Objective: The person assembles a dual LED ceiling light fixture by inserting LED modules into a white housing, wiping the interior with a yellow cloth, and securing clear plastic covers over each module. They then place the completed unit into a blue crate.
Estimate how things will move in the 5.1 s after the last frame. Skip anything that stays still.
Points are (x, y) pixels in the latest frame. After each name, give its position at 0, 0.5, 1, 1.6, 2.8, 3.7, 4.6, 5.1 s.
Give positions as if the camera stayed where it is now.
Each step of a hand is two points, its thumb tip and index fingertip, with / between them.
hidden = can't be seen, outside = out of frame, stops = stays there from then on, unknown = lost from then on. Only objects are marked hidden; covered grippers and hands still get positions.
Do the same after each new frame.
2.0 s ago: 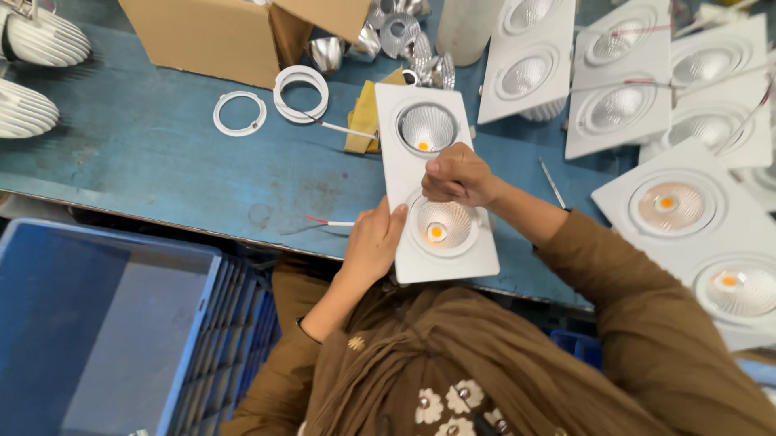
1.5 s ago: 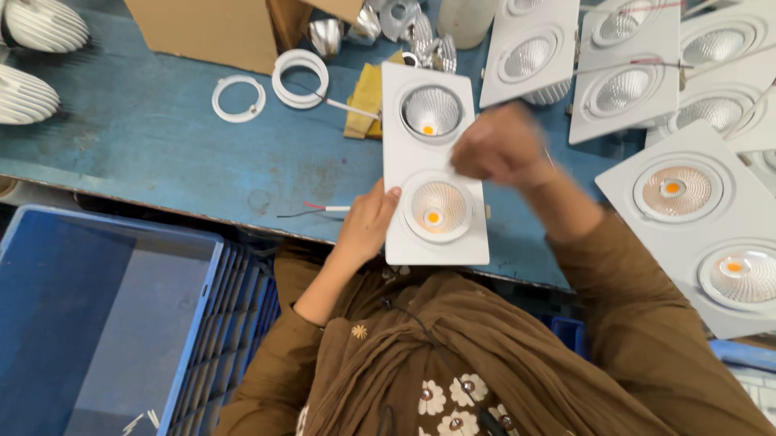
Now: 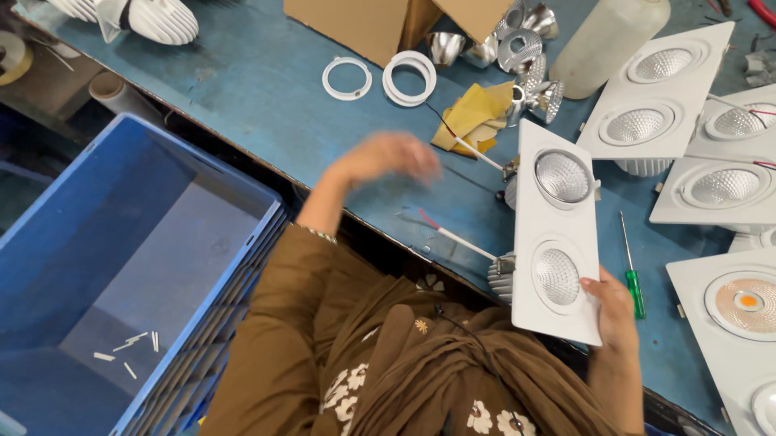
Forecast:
white dual LED light fixture: (558, 230) (560, 229) (558, 232) (526, 223) (511, 221) (519, 226) (525, 228) (525, 231)
white plastic cover ring: (347, 79) (378, 93) (408, 158) (453, 143) (503, 166) (520, 167) hidden hidden
left hand: (414, 161)/(422, 162) (387, 102)/(387, 89) (416, 172)/(390, 124) (459, 174)/(452, 120) (499, 201)/(517, 130) (520, 196)/(534, 140) (592, 171)/(560, 121) (599, 178)/(569, 115)
right hand: (583, 281)/(574, 257) (591, 281)/(580, 259) (585, 282)/(574, 257) (564, 271)/(566, 236) (550, 263)/(546, 227) (561, 260)/(549, 231) (587, 243)/(551, 238) (582, 241)/(550, 239)

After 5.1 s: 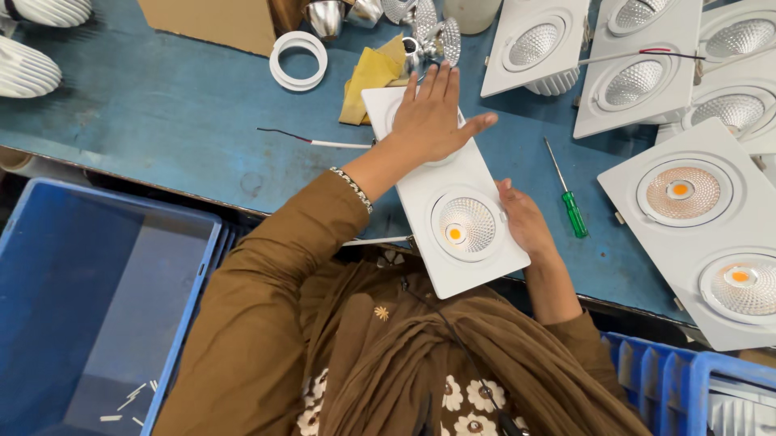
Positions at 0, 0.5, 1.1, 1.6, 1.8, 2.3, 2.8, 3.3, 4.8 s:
white dual LED light fixture: (447, 188) (441, 191) (441, 190) (420, 196) (403, 204) (384, 222) (403, 197) (421, 177) (431, 185)
white plastic cover ring: hidden hidden hidden (399, 140) (381, 151) (367, 179) (383, 143) (408, 122) (417, 130)
left hand: (496, 115)/(453, 56) (484, 128)/(444, 61) (476, 110)/(435, 55) (362, 127)/(368, 124) (341, 143)/(352, 132) (317, 166)/(331, 144) (340, 136)/(342, 124) (375, 120)/(351, 91) (393, 126)/(379, 102)
right hand: (505, 181)/(478, 186) (494, 183)/(472, 189) (494, 181)/(472, 183) (462, 203)/(455, 188) (448, 224)/(445, 202) (446, 256)/(448, 230) (454, 210)/(446, 192) (470, 186)/(459, 171) (405, 97)/(434, 25)

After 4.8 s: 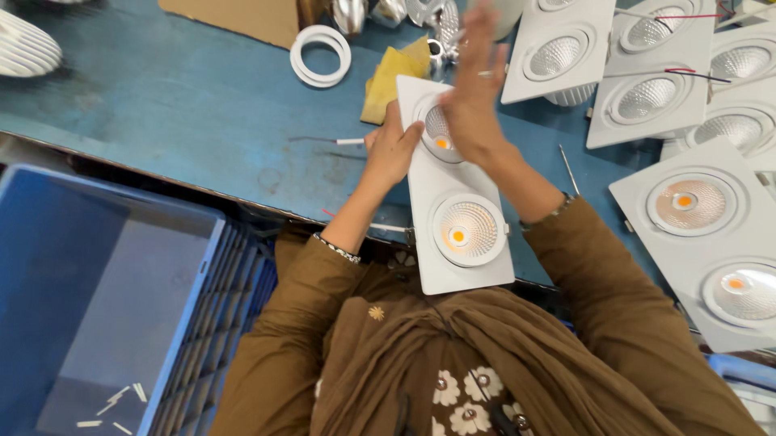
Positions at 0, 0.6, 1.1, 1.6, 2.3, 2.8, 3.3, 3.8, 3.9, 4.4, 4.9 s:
white dual LED light fixture: (453, 184) (456, 184) (452, 181) (454, 183) (469, 174) (473, 184) (549, 212) (523, 308) (512, 307) (634, 326) outside
white plastic cover ring: (444, 130) (453, 128) (446, 128) (448, 131) (462, 134) (484, 142) (608, 183) (590, 229) (586, 239) (566, 288) outside
left hand: (421, 124)/(408, 101) (418, 126)/(407, 102) (411, 127)/(403, 105) (416, 131)/(406, 108) (449, 210)/(446, 189) (450, 211)/(456, 184) (497, 237)/(508, 211) (466, 311)/(467, 290) (464, 312)/(466, 291) (520, 276)/(536, 254) (509, 216)/(510, 219)
right hand: (441, 95)/(476, 27) (493, 111)/(473, 127) (496, 150)/(488, 138) (503, 228)/(518, 193) (507, 218)/(531, 174) (532, 235)/(552, 207) (710, 366)/(720, 357) (505, 315)/(513, 269) (495, 320)/(507, 287) (669, 374)/(710, 359) outside

